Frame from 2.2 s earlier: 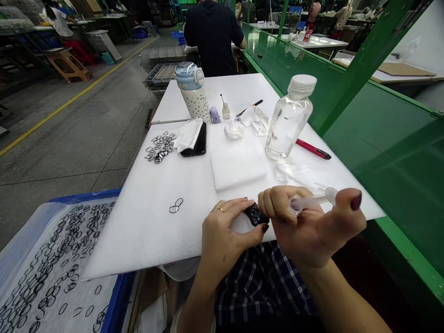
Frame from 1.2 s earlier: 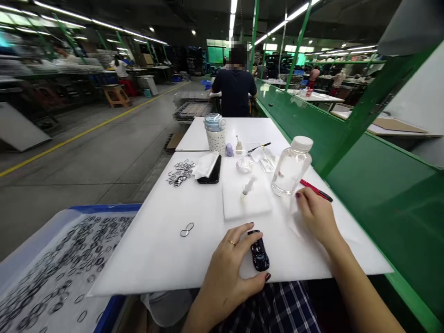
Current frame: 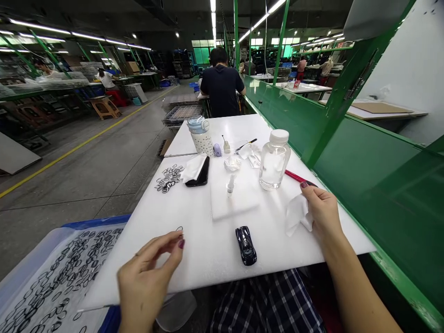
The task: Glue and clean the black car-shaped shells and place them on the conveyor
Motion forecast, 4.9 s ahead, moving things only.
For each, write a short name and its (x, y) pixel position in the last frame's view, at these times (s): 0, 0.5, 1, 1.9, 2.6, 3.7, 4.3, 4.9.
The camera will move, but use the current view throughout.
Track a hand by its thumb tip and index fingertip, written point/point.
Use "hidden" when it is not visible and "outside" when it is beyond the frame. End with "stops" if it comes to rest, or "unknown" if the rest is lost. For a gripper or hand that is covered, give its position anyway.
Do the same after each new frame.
black car-shaped shell: (246, 245) (246, 245) (246, 245) (246, 245) (246, 245) (246, 245) (244, 235) (245, 237)
white wiping cloth: (298, 215) (289, 217) (293, 226) (303, 246) (251, 247) (239, 232) (254, 232) (252, 232)
small black oval ring: (180, 239) (232, 243) hidden hidden (229, 245) (230, 249) hidden hidden
left hand: (185, 242)/(181, 234) (226, 244)/(231, 238) (213, 245)/(219, 254) (253, 292)/(261, 284) (225, 241)/(231, 238) (229, 246)/(231, 242) (249, 247)/(252, 235) (243, 241)/(245, 228)

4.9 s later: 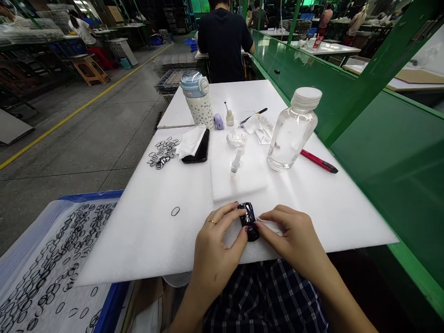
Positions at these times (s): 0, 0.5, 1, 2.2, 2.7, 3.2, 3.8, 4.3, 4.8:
white wiping cloth: (259, 219) (272, 226) (254, 222) (302, 198) stops
left hand: (245, 226)/(248, 212) (257, 241)/(257, 214) (250, 231)/(254, 216) (250, 231)/(254, 215) (251, 231)/(253, 215) (253, 230)/(254, 215) (251, 229)/(254, 215) (249, 228)/(255, 214) (249, 224)/(255, 213)
right hand: (258, 222)/(255, 222) (276, 231)/(269, 225) (264, 229)/(255, 220) (266, 228)/(260, 227) (264, 227)/(260, 228) (265, 228)/(261, 227) (269, 231)/(262, 227) (267, 237)/(258, 230) (269, 236)/(265, 222)

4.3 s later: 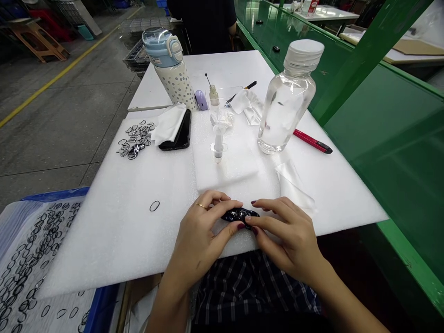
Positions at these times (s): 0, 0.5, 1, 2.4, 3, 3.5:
right hand: (257, 228)/(247, 221) (259, 226)/(255, 212) (254, 228)/(251, 216) (267, 222)/(255, 215) stops

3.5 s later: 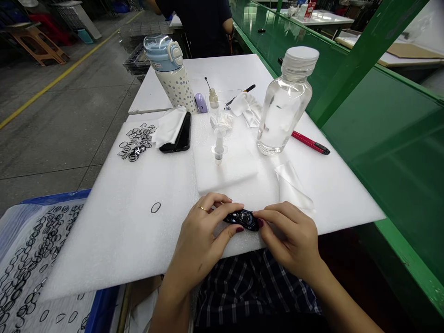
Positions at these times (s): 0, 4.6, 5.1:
left hand: (237, 222)/(244, 207) (98, 234)/(141, 257) (94, 233)/(134, 257)

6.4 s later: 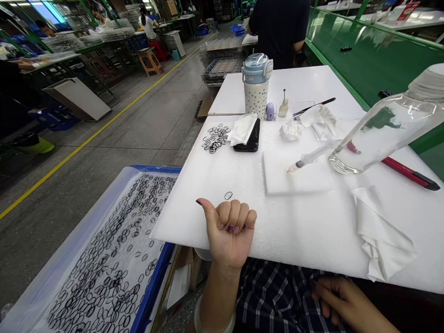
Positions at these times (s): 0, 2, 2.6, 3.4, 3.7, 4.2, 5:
left hand: (200, 199)/(221, 230) (298, 289)/(296, 317) (315, 283)/(313, 295) (312, 303)/(318, 282) (314, 291)/(318, 281) (317, 315)/(315, 267) (338, 311)/(322, 274)
right hand: (309, 281)/(315, 306) (312, 269)/(307, 318) (311, 262)/(310, 308) (318, 316)/(304, 275) (300, 294)/(294, 254) (308, 304)/(293, 256) (298, 285)/(284, 249)

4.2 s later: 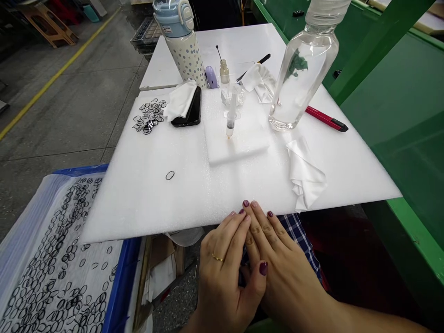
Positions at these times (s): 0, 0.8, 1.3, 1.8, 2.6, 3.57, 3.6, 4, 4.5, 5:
left hand: (254, 257)/(250, 221) (268, 248)/(256, 224) (271, 252)/(259, 228) (263, 245)/(256, 227) (233, 212)/(240, 200) (237, 207)/(245, 206) stops
right hand: (249, 252)/(238, 217) (246, 240)/(233, 214) (250, 241)/(238, 214) (249, 243)/(237, 217) (248, 245)/(237, 217) (244, 248)/(237, 219) stops

